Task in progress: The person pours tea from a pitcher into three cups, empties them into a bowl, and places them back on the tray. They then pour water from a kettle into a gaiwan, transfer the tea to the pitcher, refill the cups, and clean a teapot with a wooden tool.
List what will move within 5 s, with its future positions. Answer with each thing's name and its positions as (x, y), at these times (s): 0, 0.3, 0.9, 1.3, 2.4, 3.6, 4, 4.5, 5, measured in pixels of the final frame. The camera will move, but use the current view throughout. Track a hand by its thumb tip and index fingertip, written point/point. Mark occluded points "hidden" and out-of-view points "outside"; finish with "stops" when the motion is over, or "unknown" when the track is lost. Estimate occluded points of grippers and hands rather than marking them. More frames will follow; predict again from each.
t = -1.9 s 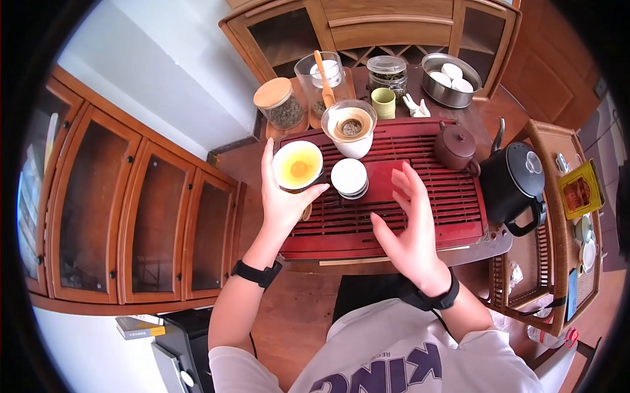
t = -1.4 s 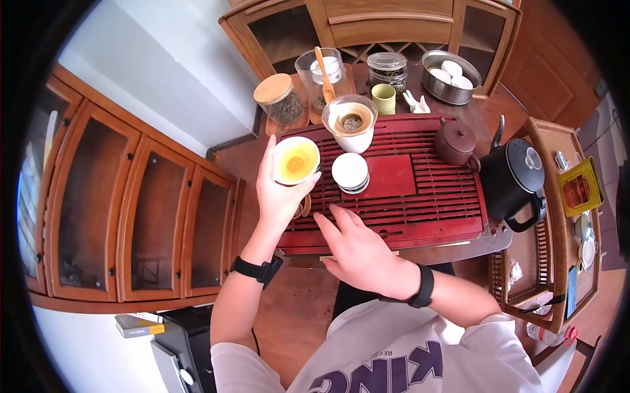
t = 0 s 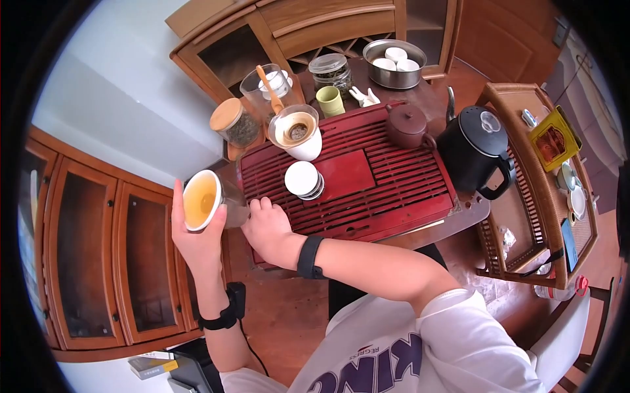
dark bowl with white interior: (210, 201) (209, 205) (217, 221) (267, 229) (350, 184) (287, 235) (292, 232) (281, 234) (309, 232)
flat brown wooden tool: hidden hidden hidden (378, 221) (402, 190) (380, 174) (338, 200) (364, 198) (384, 201)
left hand: (221, 205)/(178, 180) (214, 209)/(178, 185) (229, 225)/(186, 198) (289, 245)/(239, 197) (369, 209)/(331, 147) (314, 257)/(259, 201) (319, 254)/(259, 198) (309, 253)/(258, 208) (333, 253)/(286, 205)
right hand: (253, 230)/(252, 220) (252, 225)/(254, 215) (277, 238)/(276, 228) (370, 224)/(375, 205) (398, 199)/(401, 178) (379, 175)/(378, 158) (344, 210)/(344, 186) (364, 200)/(363, 172) (385, 200)/(388, 182)

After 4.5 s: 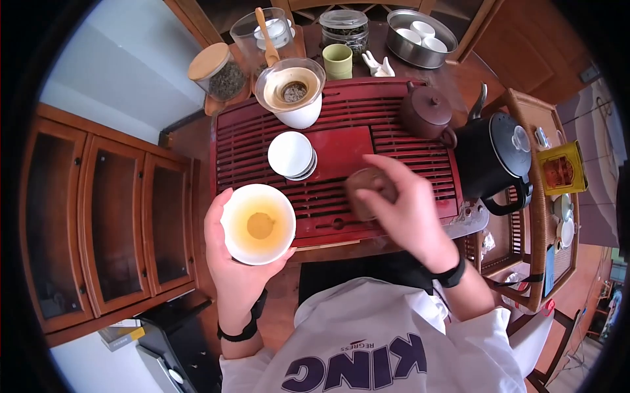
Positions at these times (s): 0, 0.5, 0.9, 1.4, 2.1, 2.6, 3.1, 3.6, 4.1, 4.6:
dark bowl with white interior: (258, 224) (293, 226) (351, 213) (384, 195) (327, 165) (257, 196) (204, 217) (221, 212) (252, 222) (251, 223)
flat brown wooden tool: (367, 193) (387, 198) (422, 194) (455, 191) (404, 168) (349, 154) (335, 131) (338, 103) (346, 145) (356, 200)
left hand: (289, 248)/(231, 190) (318, 251)/(267, 190) (366, 242)/(334, 171) (384, 226)/(376, 152) (356, 202)/(300, 113) (309, 236)/(209, 139) (238, 245)/(164, 182) (258, 238)/(188, 177) (292, 251)/(217, 183) (291, 252)/(218, 185)
right hand: (364, 192)/(369, 157) (388, 194)/(395, 174) (424, 191)/(430, 172) (452, 186)/(461, 168) (404, 169)/(412, 150) (357, 153)/(362, 135) (351, 126)/(350, 111) (355, 114)/(349, 109) (359, 134)/(354, 132) (369, 216)/(355, 197)

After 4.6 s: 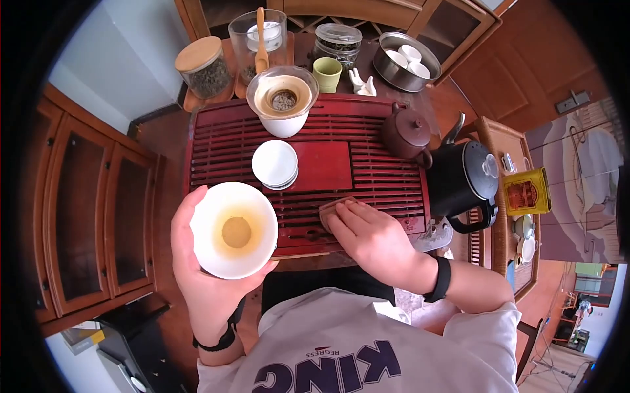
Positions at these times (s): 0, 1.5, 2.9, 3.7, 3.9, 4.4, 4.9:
dark bowl with white interior: (234, 231) (197, 240) (168, 233) (159, 247) (159, 250) (165, 239) (180, 236)
flat brown wooden tool: (334, 213) (310, 219) (272, 232) (353, 221) (267, 235) (416, 209) (361, 208)
left hand: (272, 263)/(203, 188) (234, 264)/(164, 206) (193, 252)/(130, 204) (183, 266)/(121, 218) (186, 268)/(121, 222) (191, 250)/(125, 212) (206, 252)/(140, 208)
right hand: (345, 229)/(333, 211) (328, 235)/(326, 229) (285, 235)/(295, 219) (350, 219)/(357, 207) (277, 233)/(286, 226) (418, 204)/(423, 196) (364, 206)/(372, 193)

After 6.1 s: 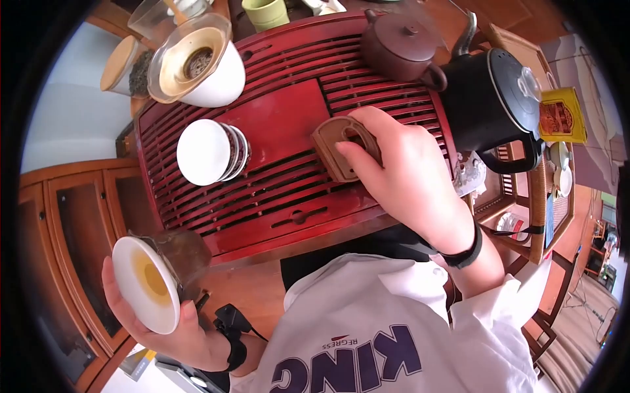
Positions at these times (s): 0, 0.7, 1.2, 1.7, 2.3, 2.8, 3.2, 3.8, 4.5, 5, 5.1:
dark bowl with white interior: (157, 279) (163, 285) (163, 287) (160, 283) (147, 322) (145, 322) (145, 324) (143, 323) (128, 270) (137, 271) (139, 269)
flat brown wooden tool: (343, 147) (343, 198) (416, 177) (465, 174) (344, 208) (229, 241) (166, 258) (161, 177) (250, 257) (197, 212) (234, 227)
left hand: (187, 301)/(106, 257) (197, 306)/(113, 262) (194, 308)/(114, 264) (187, 302)/(112, 261) (185, 323)/(113, 311) (184, 324)/(116, 315) (181, 328)/(117, 315) (177, 325)/(114, 313) (163, 273)/(97, 258) (170, 278)/(105, 253) (174, 276)/(106, 251)
right hand: (354, 145)/(360, 128) (360, 197)/(365, 180) (415, 185)/(421, 163) (465, 168)/(472, 152) (125, 228)/(127, 218) (152, 182)/(155, 179) (180, 251)/(177, 249) (188, 197)/(182, 185) (252, 272)/(245, 260) (206, 231)/(198, 217) (238, 242)/(233, 228)

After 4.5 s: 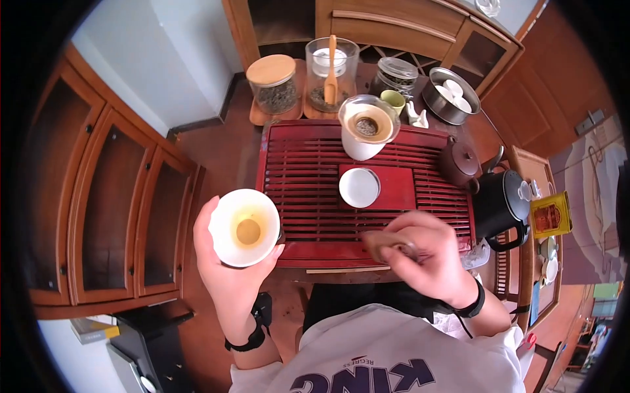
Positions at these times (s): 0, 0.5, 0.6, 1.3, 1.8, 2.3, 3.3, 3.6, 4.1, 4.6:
dark bowl with white interior: (245, 228) (260, 233) (263, 232) (275, 233) (280, 233) (281, 236) (283, 241) (272, 239) (262, 245) hidden
flat brown wooden tool: (389, 245) (370, 208) (390, 224) (386, 241) stops
small patterned teacup with white interior: (359, 188) (359, 188) (359, 188) (358, 188) (409, 171) (397, 183) (379, 185) (379, 185) hidden hidden
small patterned teacup with white interior: (361, 189) (361, 189) (361, 189) (361, 189) (361, 189) (361, 189) (416, 186) stops
small patterned teacup with white interior: (335, 196) (335, 196) (335, 196) (335, 196) (335, 196) (335, 196) (335, 196) (335, 196) (343, 210) (343, 189)
left hand: (278, 246)/(217, 198) (287, 252)/(233, 200) (290, 252)/(237, 199) (300, 257)/(248, 201) (301, 258)/(254, 201) (305, 259)/(254, 203) (310, 264)/(251, 207) (301, 260)/(242, 207) (292, 266)/(233, 215) unknown
right hand: (384, 255)/(382, 247) (368, 221)/(370, 211) (386, 234)/(389, 224) (367, 215)/(369, 171) (397, 186)/(412, 156) (391, 206)/(395, 156) (412, 202)/(422, 162) (389, 229)/(385, 204) (353, 201)/(353, 197) (363, 185)/(365, 182)

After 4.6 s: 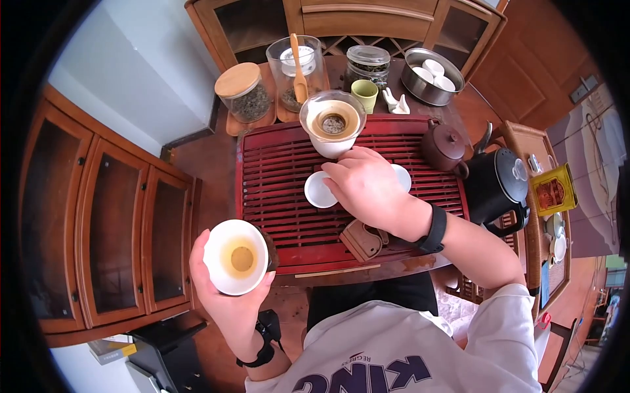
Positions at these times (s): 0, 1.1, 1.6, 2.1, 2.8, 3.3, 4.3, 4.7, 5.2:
dark bowl with white interior: hidden (237, 260) (232, 263) (224, 265) (219, 253) (252, 239) (219, 250) (221, 261) (241, 254)
flat brown wooden tool: (363, 239) (363, 239) (363, 239) (363, 239) (356, 237) (341, 237) (346, 238) (276, 247) (422, 226)
small patterned teacup with white interior: (321, 190) (340, 218) (324, 214) (319, 191) stops
right hand: (337, 184)/(338, 181) (362, 200)/(347, 188) (337, 225)/(322, 209) (336, 205)/(315, 182) (357, 253)/(373, 221) (342, 245)/(346, 219) (346, 243)/(347, 239) (292, 257)/(291, 251) (425, 231)/(426, 227)

